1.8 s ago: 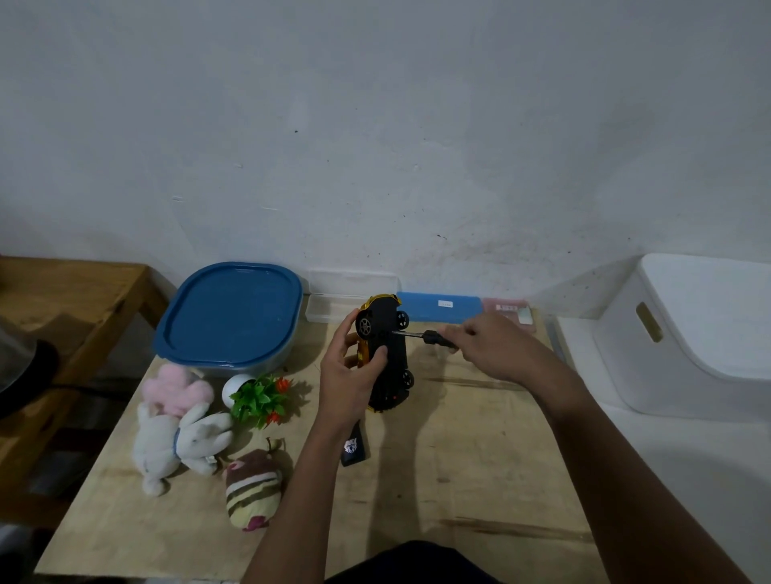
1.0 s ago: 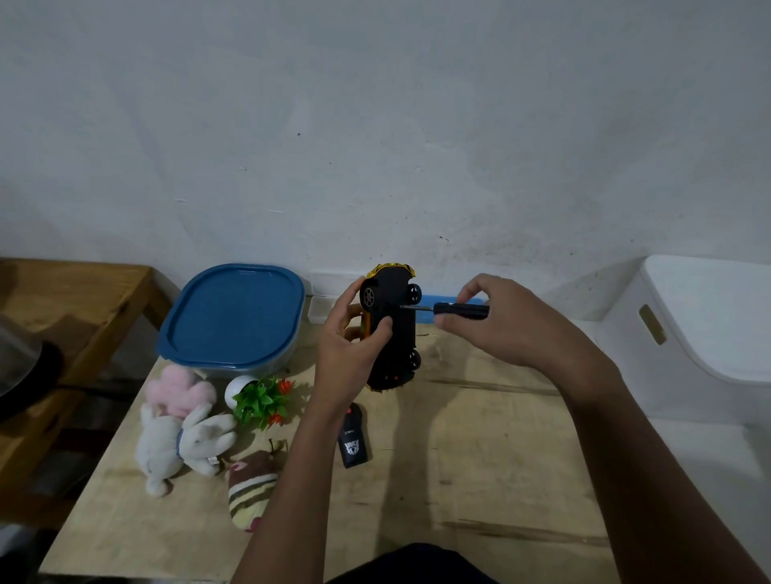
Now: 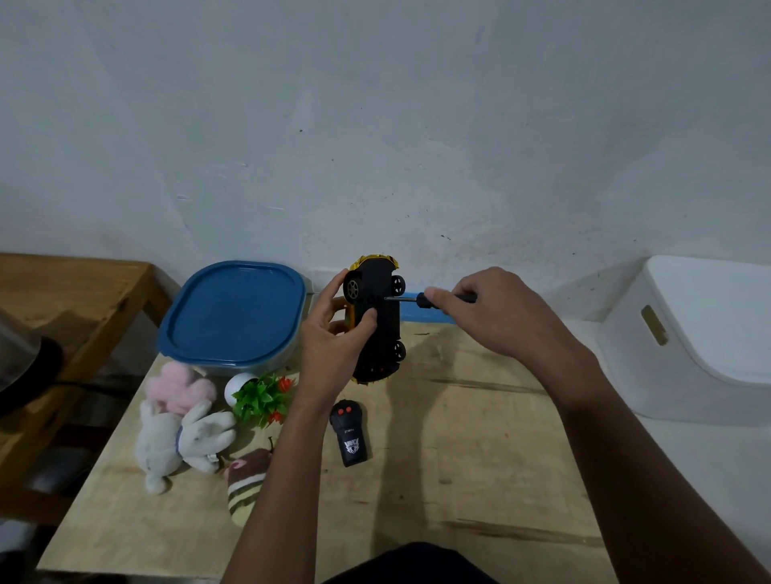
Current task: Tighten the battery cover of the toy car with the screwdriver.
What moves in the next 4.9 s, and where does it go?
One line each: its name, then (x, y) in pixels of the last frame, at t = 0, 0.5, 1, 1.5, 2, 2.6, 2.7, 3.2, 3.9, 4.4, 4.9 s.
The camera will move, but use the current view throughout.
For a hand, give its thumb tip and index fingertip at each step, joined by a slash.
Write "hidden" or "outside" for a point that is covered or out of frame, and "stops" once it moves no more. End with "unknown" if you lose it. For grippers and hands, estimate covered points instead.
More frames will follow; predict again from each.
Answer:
gold toy car: (373, 318) (373, 322) (376, 329) (369, 327) (366, 328) (367, 332) (369, 337) (370, 340) stops
black-handled screwdriver: (425, 299) (430, 306) (426, 313) (419, 320) (415, 329) (418, 325) (419, 330) (408, 338) (406, 345) (413, 346) (416, 343)
left hand: (373, 309)/(349, 268) (374, 311)/(349, 269) (373, 316)/(353, 285) (369, 315)/(346, 286) (371, 317)/(347, 288) (371, 320)/(353, 289) (373, 325)/(355, 294) (376, 330)/(360, 298) stops
right hand: (426, 288)/(448, 313) (423, 314)/(438, 302) (421, 316)/(440, 313) (411, 325)/(433, 328) (404, 338)/(419, 346) (413, 322)/(425, 337) (421, 316)/(426, 349) (412, 330)/(411, 358) (397, 345)/(402, 362) (396, 353)/(407, 349) (403, 344)/(414, 346)

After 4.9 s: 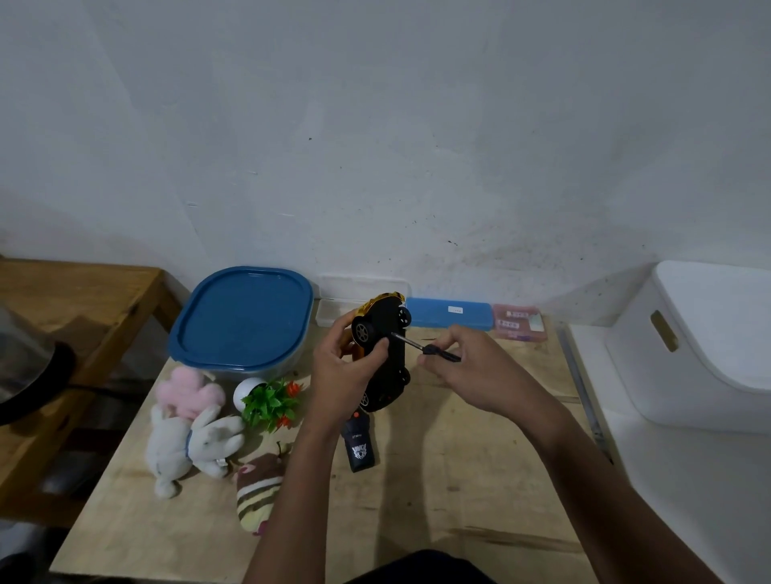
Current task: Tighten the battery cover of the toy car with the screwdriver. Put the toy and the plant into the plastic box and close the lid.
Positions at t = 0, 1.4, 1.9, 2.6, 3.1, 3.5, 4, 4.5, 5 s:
gold toy car: (382, 352) (391, 354) (425, 373) (455, 418) (444, 415) stops
black-handled screwdriver: (429, 349) (450, 342) (453, 359) (524, 365) (491, 359) (405, 321) (359, 312) (358, 314) hidden
left hand: (387, 341)/(373, 310) (393, 334)/(380, 315) (418, 345)/(402, 328) (469, 398)/(441, 377) (407, 337)/(367, 340) (337, 322)/(331, 329) (336, 316)/(325, 329) (322, 305)/(349, 331) (333, 310)/(312, 321)
right hand: (416, 350)/(427, 352) (415, 358)/(431, 363) (425, 378)/(424, 379) (517, 377)/(516, 382) (489, 363)/(480, 371) (409, 323)/(401, 324) (371, 314)/(366, 304) (369, 297)/(377, 285) (383, 339)/(372, 308)

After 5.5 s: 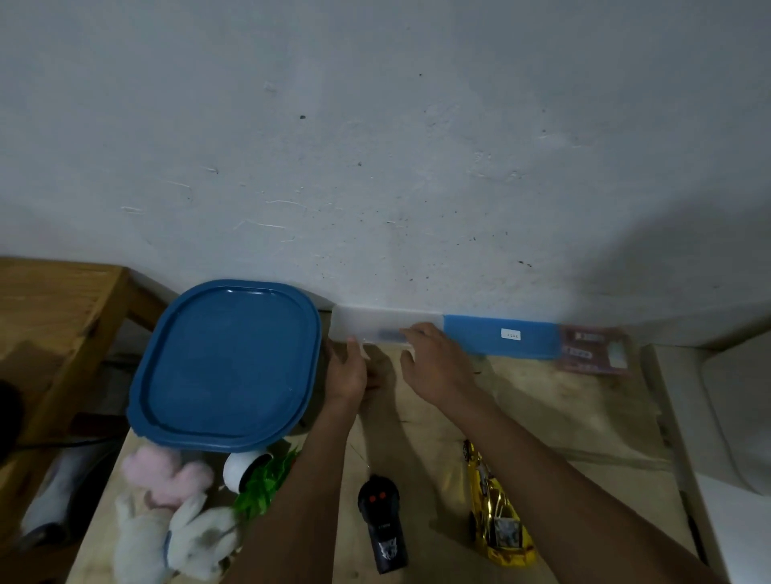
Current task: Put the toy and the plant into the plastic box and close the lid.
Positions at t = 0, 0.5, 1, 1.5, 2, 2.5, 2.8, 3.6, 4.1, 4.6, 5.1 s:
blue square lid: (227, 365) (227, 365) (227, 365) (240, 360) (208, 361) (282, 329) (411, 382) (402, 384) stops
pink plush toy: (166, 474) (166, 474) (166, 474) (166, 474) (166, 474) (166, 474) (166, 474) (166, 474) (174, 467) (178, 464) (181, 461)
white plush bunny: (172, 543) (172, 543) (172, 543) (172, 543) (172, 543) (172, 543) (172, 543) (172, 543) (203, 547) (206, 543) (207, 539)
small artificial potted plant: (258, 479) (258, 479) (258, 479) (258, 479) (258, 479) (258, 479) (258, 479) (258, 479) (258, 479) (258, 479) (268, 467)
brown striped plush toy: outside outside outside outside outside outside outside outside outside outside (275, 522)
left hand: (352, 335)/(355, 344) (273, 390)/(269, 372) (132, 389)/(122, 378) (123, 385)/(158, 384) (142, 393)/(169, 393) (130, 388)/(155, 393) (135, 387)/(158, 392) (183, 440)/(127, 422) (198, 473)/(170, 451) (200, 467)/(167, 455) (200, 462)/(166, 444)
right hand: (406, 348)/(403, 323) (402, 425)/(393, 410) (237, 445)/(243, 408) (133, 433)/(178, 376) (91, 418)/(128, 419) (246, 374)/(258, 370) (366, 438)/(361, 403) (291, 471)/(302, 458) (267, 507)/(314, 473) outside/(252, 537) (242, 520)/(302, 464)

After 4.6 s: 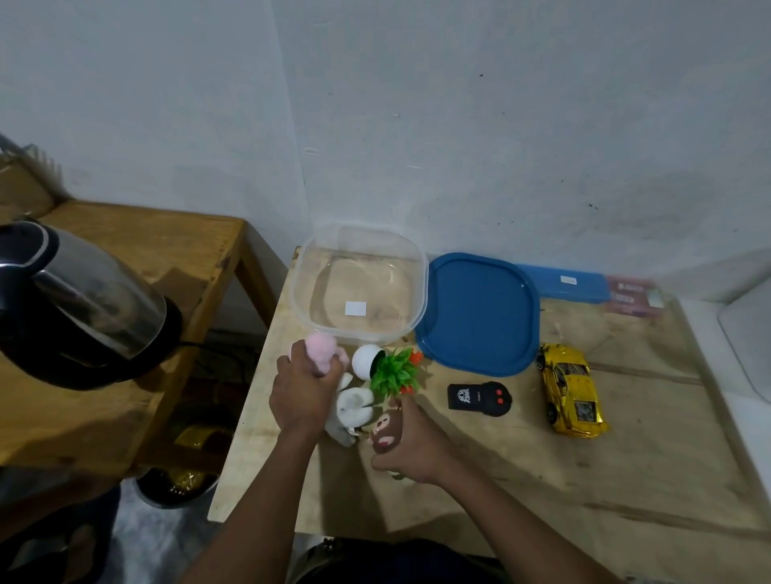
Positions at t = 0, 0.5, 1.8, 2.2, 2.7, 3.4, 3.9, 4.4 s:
pink plush toy: (323, 352) (322, 352) (335, 356) (335, 358) (307, 312) (349, 256) (342, 260) (342, 260)
white plush bunny: (347, 411) (345, 410) (341, 421) (338, 426) (309, 379) (360, 313) (344, 307) (344, 307)
small artificial potted plant: (387, 368) (394, 356) (386, 357) (398, 359) (429, 325) (389, 249) (368, 257) (373, 259)
brown striped plush toy: (389, 436) (402, 396) (390, 408) (400, 414) (431, 385) hidden hidden (379, 295)
left hand: (338, 356)/(307, 350) (335, 355)/(303, 344) (347, 365)/(325, 347) (348, 366)/(331, 348) (312, 309)/(303, 302) (359, 257)/(346, 248) (295, 274)/(299, 269) (296, 272)/(294, 259)
right hand: (370, 464)/(384, 406) (379, 390)/(419, 356) (363, 354)/(399, 350) (374, 362)/(408, 357) (406, 341)/(433, 317) (371, 261)/(407, 241) (353, 285)/(389, 236) (381, 277)/(382, 267)

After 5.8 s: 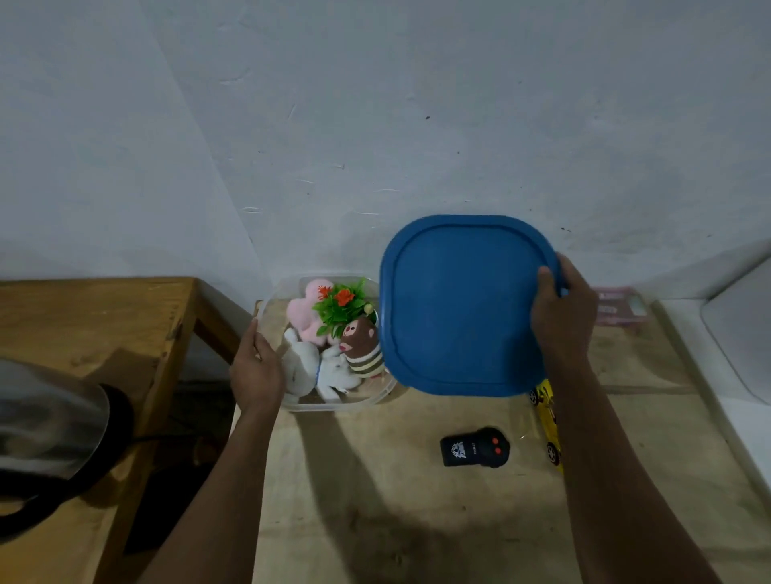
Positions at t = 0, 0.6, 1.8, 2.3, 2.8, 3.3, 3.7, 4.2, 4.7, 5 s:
blue square lid: (470, 306) (340, 341) (325, 341) (315, 321) (257, 263) (275, 284) (272, 286) (297, 340) (309, 354) (310, 352)
clear square plastic box: (331, 346) (331, 346) (331, 346) (331, 346) (331, 346) (331, 346) (349, 366) (388, 367) (393, 376) (394, 373)
black remote control: (475, 448) (475, 448) (463, 452) (453, 400) (374, 393) (304, 388) (320, 390) hidden hidden hidden
left hand: (259, 333)/(254, 319) (269, 319)/(264, 313) (255, 322)/(261, 326) (236, 304)/(246, 306) (166, 286)/(177, 280) (192, 300)/(197, 298) (188, 303)/(193, 299) (211, 325)/(217, 321) (232, 334)/(236, 330) (232, 331)/(239, 327)
right hand: (546, 267)/(545, 259) (398, 299)/(388, 297) (450, 474)/(448, 424) (430, 400)/(441, 376) (305, 335)/(306, 320) (290, 399)/(292, 377) (390, 340)/(398, 318) (400, 316)/(393, 300) (395, 313)/(400, 278) (392, 307)/(387, 292)

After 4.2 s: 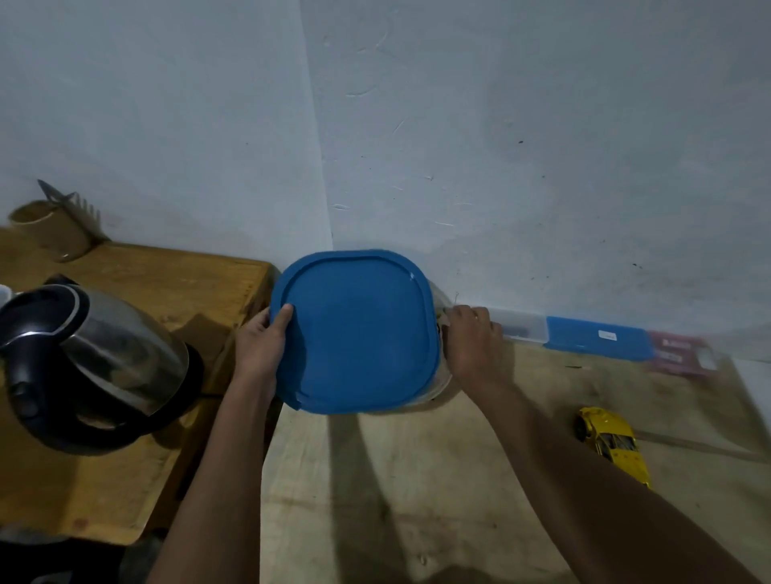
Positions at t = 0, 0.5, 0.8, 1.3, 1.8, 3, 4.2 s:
blue square lid: (355, 331) (363, 346) (363, 344) (369, 338) (378, 337) (388, 340) (387, 340)
left hand: (288, 303)/(292, 301) (302, 315)/(304, 312) (302, 312)/(306, 311) (309, 306)/(314, 305) (318, 305)/(325, 309) (334, 309)/(318, 286) (361, 307)/(338, 278)
right hand: (454, 325)/(449, 310) (449, 322)/(459, 290) (448, 315)/(444, 302) (440, 318)/(440, 289) (436, 324)/(433, 305) (446, 328)/(452, 304) (450, 316)/(451, 300)

